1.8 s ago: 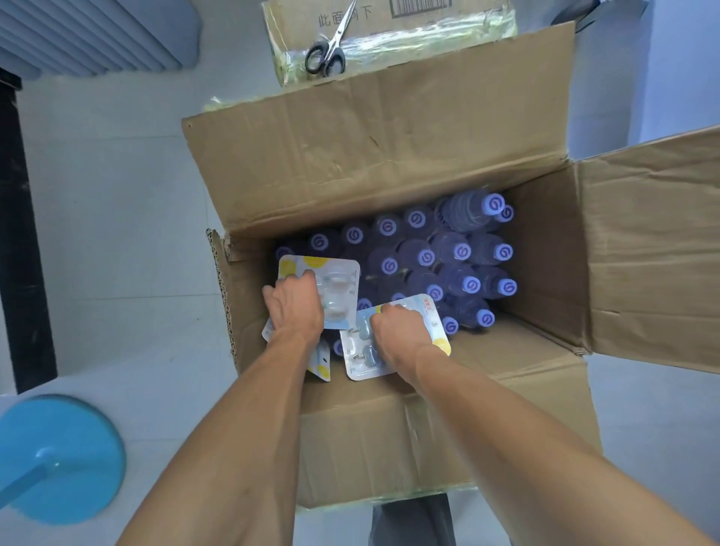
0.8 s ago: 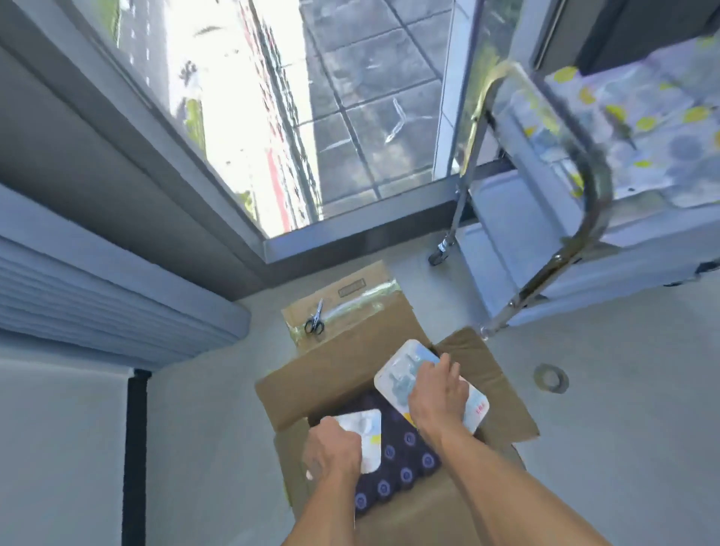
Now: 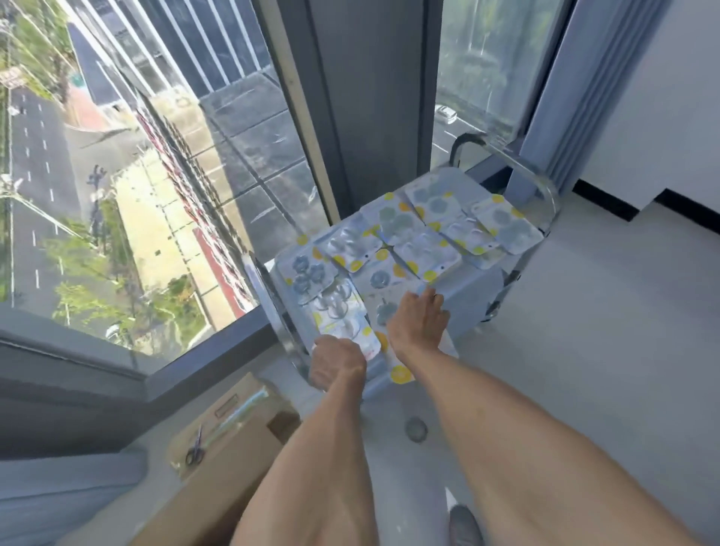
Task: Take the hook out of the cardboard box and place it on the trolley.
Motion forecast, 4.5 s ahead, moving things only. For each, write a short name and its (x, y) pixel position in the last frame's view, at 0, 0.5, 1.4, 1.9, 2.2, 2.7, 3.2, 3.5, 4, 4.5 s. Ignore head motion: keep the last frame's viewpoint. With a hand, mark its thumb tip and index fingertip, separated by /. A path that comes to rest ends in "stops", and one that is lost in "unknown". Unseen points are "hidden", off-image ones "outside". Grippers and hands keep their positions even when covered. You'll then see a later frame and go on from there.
blister pack of white hooks: (353, 337) (393, 287) (392, 214) stops
blister pack of grey flower hooks: (407, 332) (469, 281) (443, 205) (433, 204) (434, 196) stops
left hand: (336, 342)/(331, 351) (389, 283)/(379, 291) (399, 206)/(397, 217) (378, 206)/(380, 214) (372, 207)/(370, 215) (320, 246)/(298, 247) (231, 430)/(189, 451) outside outside outside
right hand: (409, 307)/(411, 301) (470, 260)/(470, 257) (446, 184)/(449, 186) (435, 186)/(438, 186) (420, 171)/(422, 169) (353, 220)/(350, 219) (268, 369)/(258, 365) (261, 460)/(254, 453) (267, 523)/(266, 514) (282, 530)/(279, 518)

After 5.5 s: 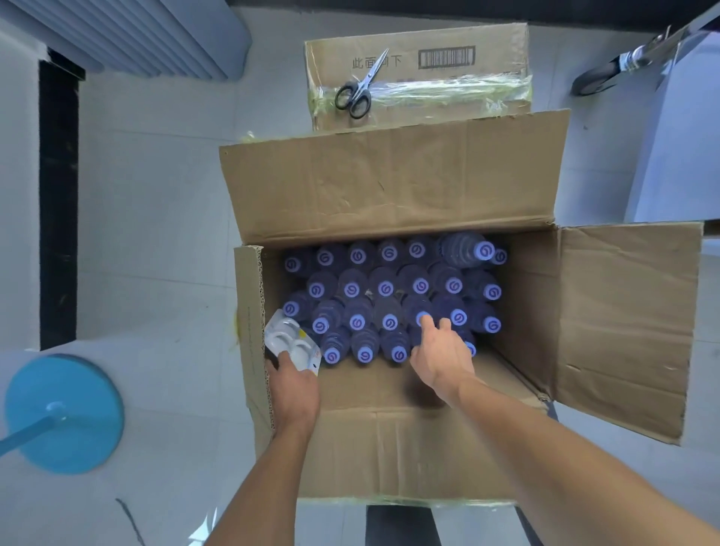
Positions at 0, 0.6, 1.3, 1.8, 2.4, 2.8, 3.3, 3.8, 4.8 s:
blister pack of white oval hooks: (292, 342) (374, 315) (443, 305) (532, 269) hidden hidden hidden hidden hidden
left hand: (301, 374)/(289, 360) (349, 336)/(335, 314) (412, 306)/(392, 308) (488, 284)/(492, 290) unknown
right hand: (421, 347)/(424, 325) (437, 325)/(433, 329) (483, 308)/(479, 312) (588, 271)/(570, 265) unknown

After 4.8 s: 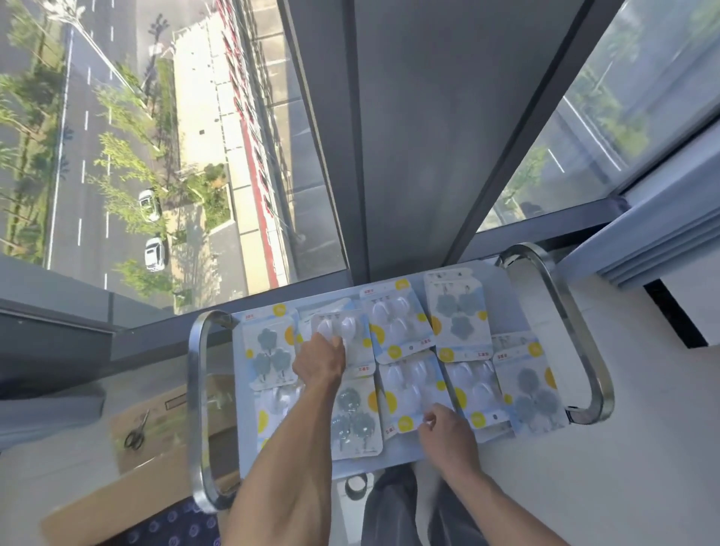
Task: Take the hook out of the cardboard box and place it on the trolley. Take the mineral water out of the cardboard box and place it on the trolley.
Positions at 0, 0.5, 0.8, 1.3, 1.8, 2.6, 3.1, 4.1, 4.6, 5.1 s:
left hand: (332, 338)/(324, 350) (286, 402)/(275, 389) (310, 518)/(268, 484) outside outside outside outside unknown
right hand: (428, 422)/(425, 418) (361, 431)/(366, 401) (384, 517)/(389, 467) outside outside outside outside/(253, 541) unknown

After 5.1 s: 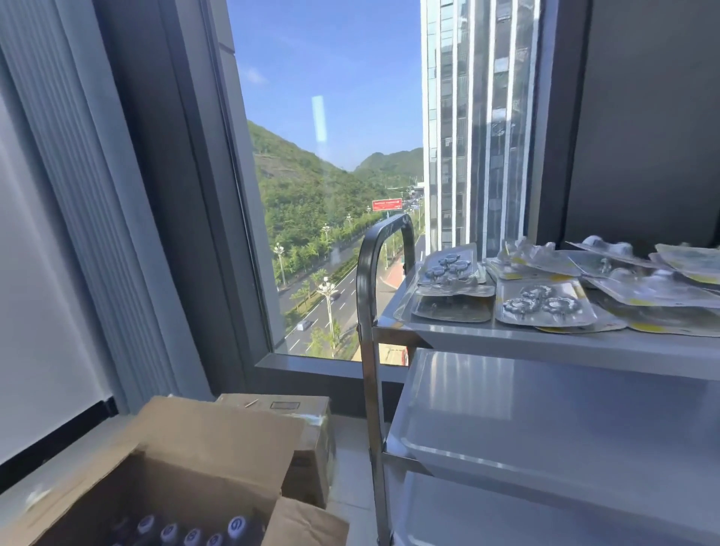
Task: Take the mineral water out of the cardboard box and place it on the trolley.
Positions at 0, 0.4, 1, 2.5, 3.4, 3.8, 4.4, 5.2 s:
mineral water bottle: (238, 533) hidden hidden (349, 520) (441, 385) (440, 375) (449, 362) (449, 360)

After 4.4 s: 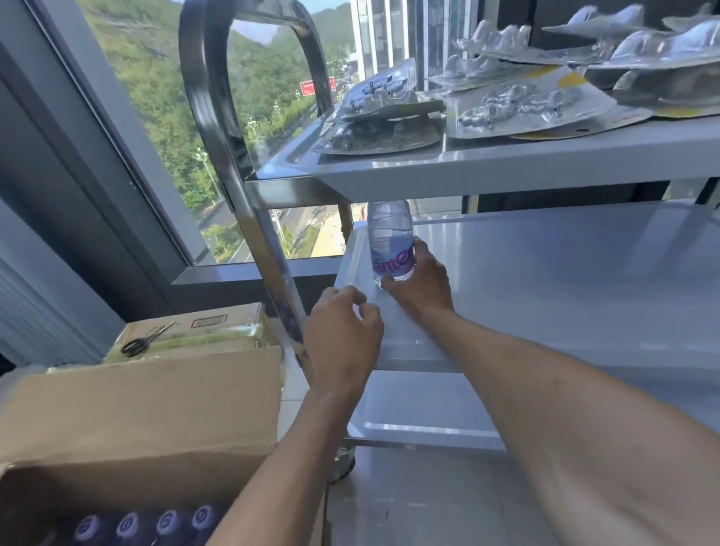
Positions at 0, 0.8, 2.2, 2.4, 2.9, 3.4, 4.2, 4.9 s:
mineral water bottle: (390, 236) (394, 234) (378, 215) (382, 233) (379, 222) stops
left hand: (359, 301)/(360, 295) (417, 239)/(385, 222) (392, 227)/(362, 209) (391, 243)/(358, 220) (402, 278)/(397, 252) (304, 389)/(302, 389) outside outside
right hand: (375, 276)/(402, 247) (462, 252)/(462, 233) (434, 267)/(447, 263) (436, 271)/(448, 267) (437, 290)/(446, 276) (400, 370)/(397, 345) outside (208, 522)/(212, 510)

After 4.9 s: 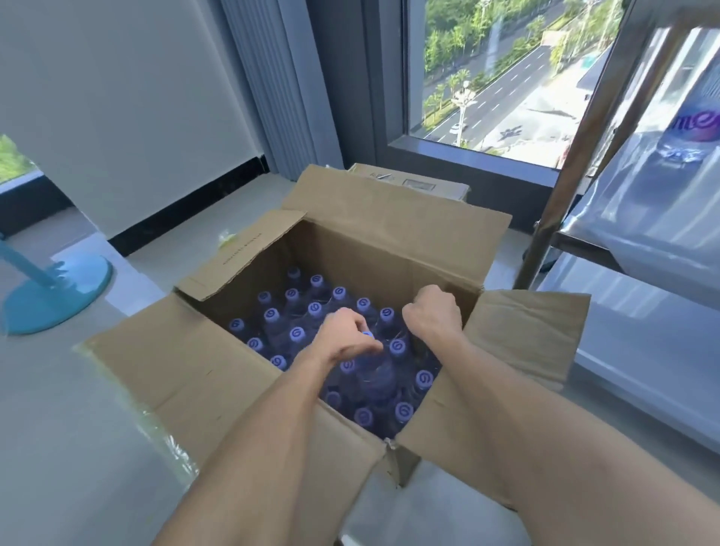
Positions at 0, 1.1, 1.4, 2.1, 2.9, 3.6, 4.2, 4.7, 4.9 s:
mineral water bottle: (695, 118) (695, 118) (695, 118) (695, 118) (716, 118) outside outside outside outside
mineral water bottle: (375, 367) outside outside outside outside outside outside outside outside
left hand: (373, 348)/(362, 348) outside outside outside outside/(701, 91) (717, 143)/(700, 119) (714, 147)/(694, 119) (712, 149)/(697, 122) (706, 145)/(673, 116)
right hand: (415, 310)/(414, 306) outside outside outside outside outside outside outside outside

